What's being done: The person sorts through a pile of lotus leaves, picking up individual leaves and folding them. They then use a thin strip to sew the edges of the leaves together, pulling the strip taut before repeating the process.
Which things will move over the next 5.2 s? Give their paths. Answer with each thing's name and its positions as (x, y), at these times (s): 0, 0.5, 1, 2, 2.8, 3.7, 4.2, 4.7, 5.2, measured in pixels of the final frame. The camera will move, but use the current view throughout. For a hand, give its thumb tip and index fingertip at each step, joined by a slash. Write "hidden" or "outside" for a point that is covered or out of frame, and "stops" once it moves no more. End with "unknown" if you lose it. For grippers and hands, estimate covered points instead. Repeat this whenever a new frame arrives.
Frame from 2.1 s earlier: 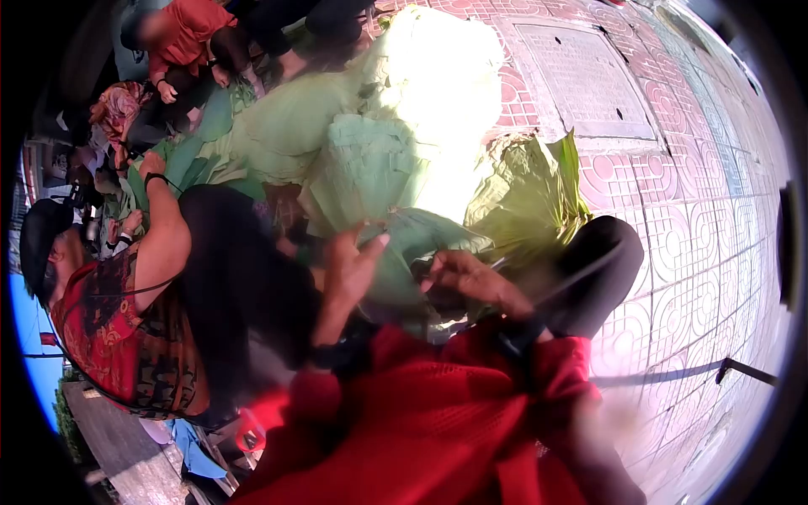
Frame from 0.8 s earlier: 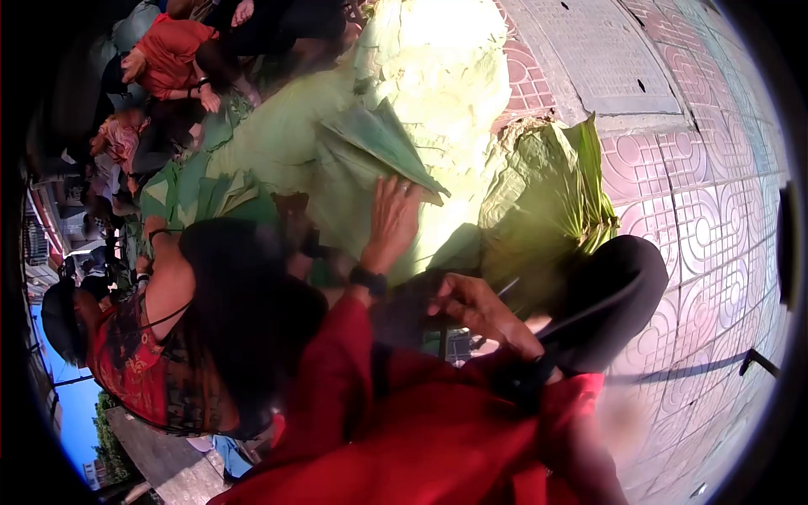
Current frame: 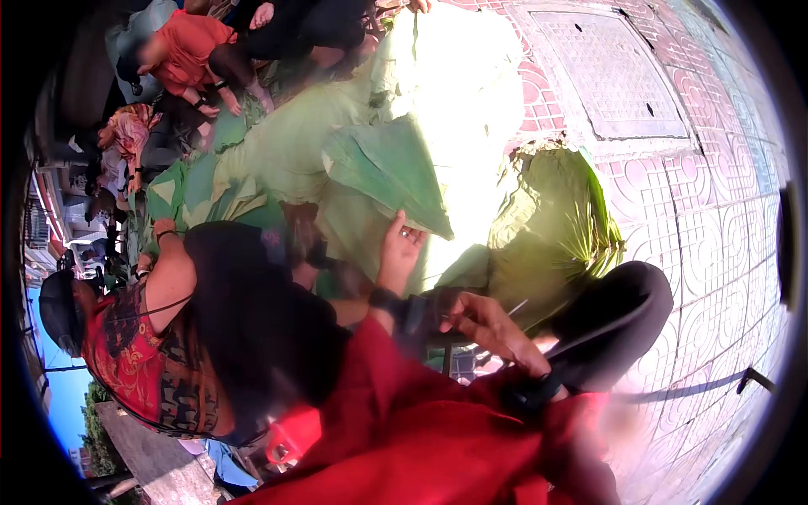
ragged green folded lotus leaf: (391, 170) (401, 131) (395, 182) (407, 131) (373, 147) stops
left hand: (399, 211)/(407, 208) (445, 206)/(427, 200) (412, 231)/(415, 228) (451, 203)/(443, 185) (408, 184)/(406, 191) (393, 301)/(391, 308) (387, 317)/(384, 321) (395, 310)/(393, 320) (389, 300)/(389, 311)
right hand: (454, 321)/(456, 317) (456, 322)/(457, 319) (455, 326)/(458, 325) (456, 323)/(457, 323) (460, 312)/(455, 311) (444, 318)/(445, 317) (440, 327)/(443, 328) (438, 326)/(443, 330) (439, 327)/(448, 337)

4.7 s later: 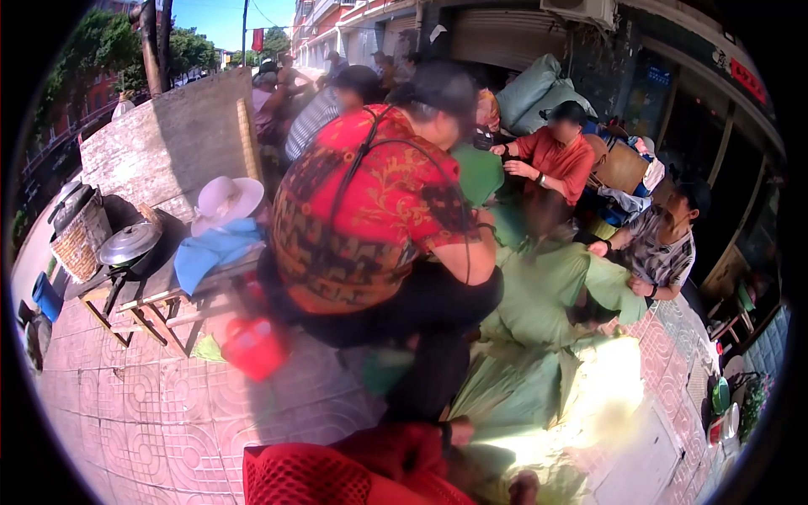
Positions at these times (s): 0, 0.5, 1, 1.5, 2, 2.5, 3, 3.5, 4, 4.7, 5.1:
green fan-shaped lotus leaf: (515, 401) (515, 401) (515, 401) (515, 397) (531, 400) (523, 412) (515, 415) (513, 415) (512, 439) (521, 438) (517, 444)
left hand: (470, 437)/(462, 439) (465, 428)/(456, 430) (437, 419)/(434, 421) (454, 425)/(451, 427) (502, 424)/(499, 425) (513, 467)/(511, 479) (493, 468)/(511, 456) (509, 462)/(509, 459) (524, 451)/(524, 443) (516, 450)/(515, 449) (513, 454)/(513, 452)
right hand: (527, 470)/(524, 474) (532, 471)/(527, 478) (545, 464)/(538, 471) (543, 463)/(536, 468) (526, 471)/(522, 470) (528, 474)/(526, 473) (537, 473)/(534, 472) (544, 472)/(541, 471) (551, 473)/(547, 472) (547, 477)/(542, 476) (544, 477)/(541, 475)

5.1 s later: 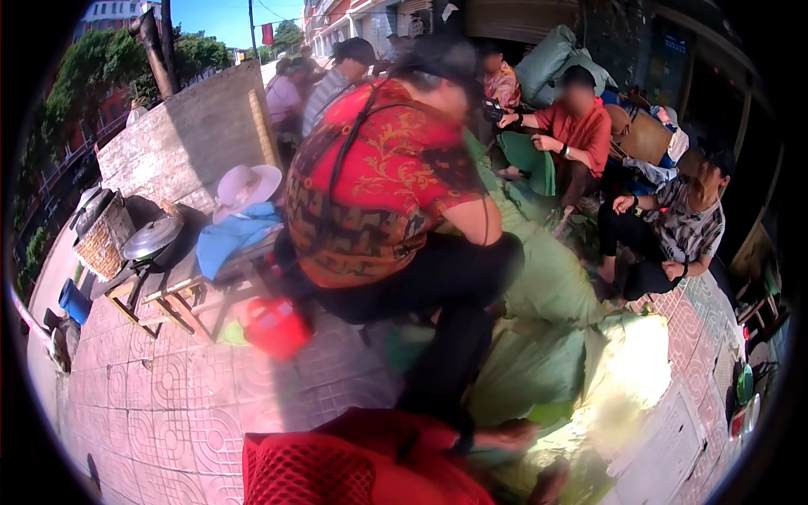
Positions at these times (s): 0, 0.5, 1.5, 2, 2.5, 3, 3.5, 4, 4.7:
green fan-shaped lotus leaf: (537, 427) (544, 413) (548, 428) (547, 432) (545, 430) (556, 422) (554, 435) (545, 451) (543, 453)
left hand: (533, 437)/(533, 435) (534, 423)/(544, 421) (534, 435)/(540, 429) (534, 436)/(542, 428) (538, 429)/(541, 427) (543, 416)/(542, 412) (549, 431)/(552, 427) (547, 444)/(553, 437) (542, 449)/(552, 439)

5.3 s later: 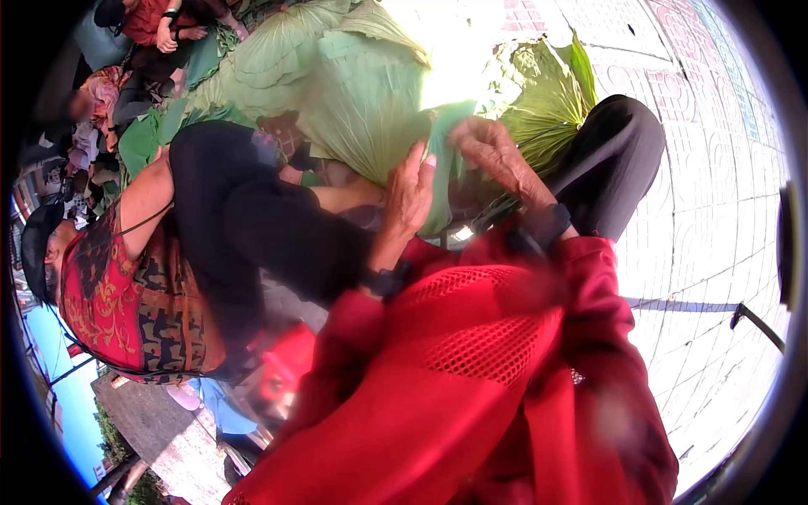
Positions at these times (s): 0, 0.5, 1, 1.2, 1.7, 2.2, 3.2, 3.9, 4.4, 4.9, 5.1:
green fan-shaped lotus leaf: (441, 158) (435, 140) (436, 141) (435, 141) (435, 150) (439, 150) (479, 121) (523, 122) (531, 123) (528, 109) (528, 109)
thin sewing strip with needle: (444, 141) (454, 140) (447, 137) (446, 139) (442, 150) (445, 153) (469, 135) (492, 140) (493, 153) (445, 172) (440, 166)
left hand: (433, 155)/(428, 131) (440, 163)/(441, 127) (438, 153)/(431, 129) (434, 148)/(434, 140) (436, 158)/(432, 150) (440, 162)/(435, 153) (435, 145)/(430, 148) (451, 154)/(446, 154) (454, 164)/(449, 165) (434, 168)/(431, 169) (434, 164)/(431, 168)
right hand: (459, 139)/(452, 142) (461, 137)/(459, 139) (456, 135)/(454, 141) (454, 140)/(455, 146) (455, 151)/(455, 151) (460, 159)/(457, 158) (526, 117)/(536, 123) (575, 121)/(570, 131) (571, 130)/(578, 128) (446, 175)/(454, 178) (457, 169)/(453, 169)

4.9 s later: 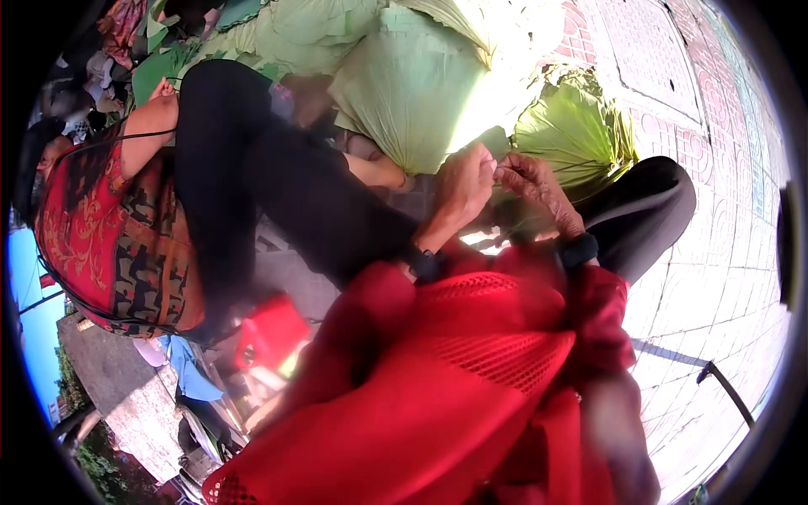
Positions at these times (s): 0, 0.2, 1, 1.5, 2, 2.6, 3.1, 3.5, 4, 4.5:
pale green veined lotus leaf: (417, 95) (417, 95) (417, 95) (418, 86) (428, 93) (498, 122) (518, 135) (534, 128) (521, 110) (535, 102)
thin sewing strip with needle: (497, 169) (491, 162) (497, 144) (499, 141) (506, 140) (531, 144) (533, 136) (525, 140) (511, 140) (508, 140)
left hand: (489, 162)/(484, 162) (487, 158)/(481, 162) (401, 152)/(401, 152) (413, 150)/(414, 152) (415, 140)/(411, 143) (478, 143)/(478, 145) (514, 176)/(503, 148) (512, 152)/(510, 139) (481, 123)/(477, 124) (491, 133)/(493, 126)
right hand: (499, 172)/(503, 177) (506, 170)/(500, 169) (505, 147)/(506, 153) (507, 144)/(510, 152) (507, 145)/(509, 150) (533, 147)/(532, 145) (529, 153)/(531, 135) (541, 139)/(532, 134) (522, 144)/(515, 146) (519, 142)/(513, 144)

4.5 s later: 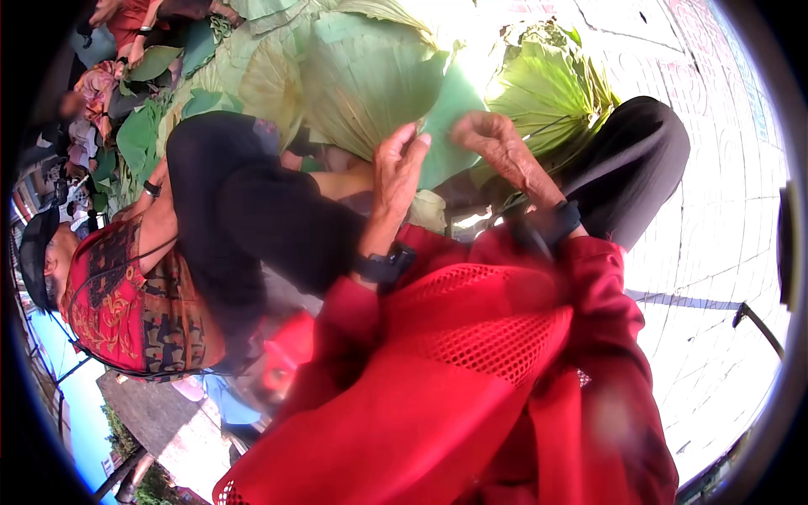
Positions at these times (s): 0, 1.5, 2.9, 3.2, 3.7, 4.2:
pale green veined lotus leaf: (417, 114) (424, 121) (460, 132) (458, 127) (441, 115) (446, 122)
thin sewing strip with needle: (448, 136) (449, 142) (463, 140) (467, 144) (460, 148) hidden
left hand: (426, 135)/(431, 125) (430, 144)/(432, 131) (451, 153)/(457, 132) (460, 161)/(462, 141) (439, 149)/(435, 148) (432, 156)/(425, 140)
right hand: (460, 136)/(456, 138) (463, 141)/(462, 145) (468, 145)/(465, 149) (467, 144)/(457, 147) (463, 151)/(471, 155) (462, 148)/(460, 146)

